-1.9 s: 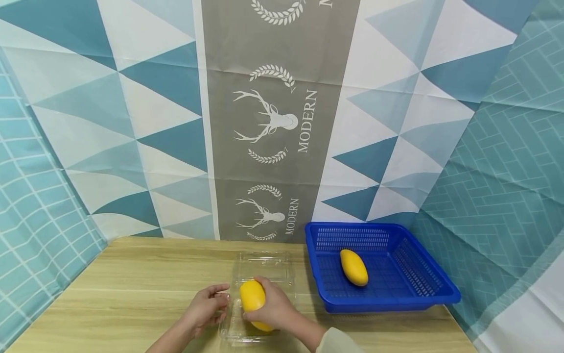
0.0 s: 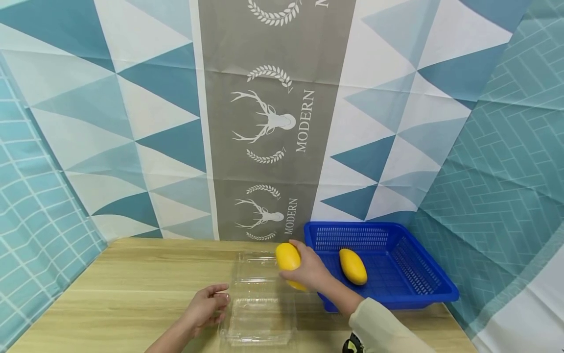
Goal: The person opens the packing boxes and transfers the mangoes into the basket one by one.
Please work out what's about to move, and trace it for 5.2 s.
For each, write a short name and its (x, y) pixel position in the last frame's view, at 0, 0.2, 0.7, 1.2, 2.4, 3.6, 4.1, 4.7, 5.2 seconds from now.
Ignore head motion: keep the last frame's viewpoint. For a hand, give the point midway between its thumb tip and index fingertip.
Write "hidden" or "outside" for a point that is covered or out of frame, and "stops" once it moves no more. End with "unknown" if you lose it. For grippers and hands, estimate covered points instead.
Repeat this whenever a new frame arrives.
yellow mango: (292, 267) (295, 264) (302, 262) (308, 259) (328, 258) (348, 258) (353, 257) (358, 257) (362, 258)
right hand: (279, 260) (283, 257) (290, 254) (296, 251) (317, 250) (339, 249) (345, 249) (351, 249) (355, 250)

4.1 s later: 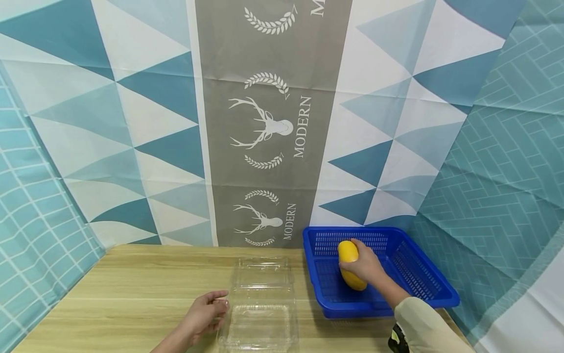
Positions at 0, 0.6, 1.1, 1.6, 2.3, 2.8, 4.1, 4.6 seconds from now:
yellow mango: (352, 262) (357, 262) (361, 262) (367, 262) (375, 265) (379, 267) stops
right hand: (344, 254) (350, 254) (354, 254) (360, 255) (369, 257) (374, 260) stops

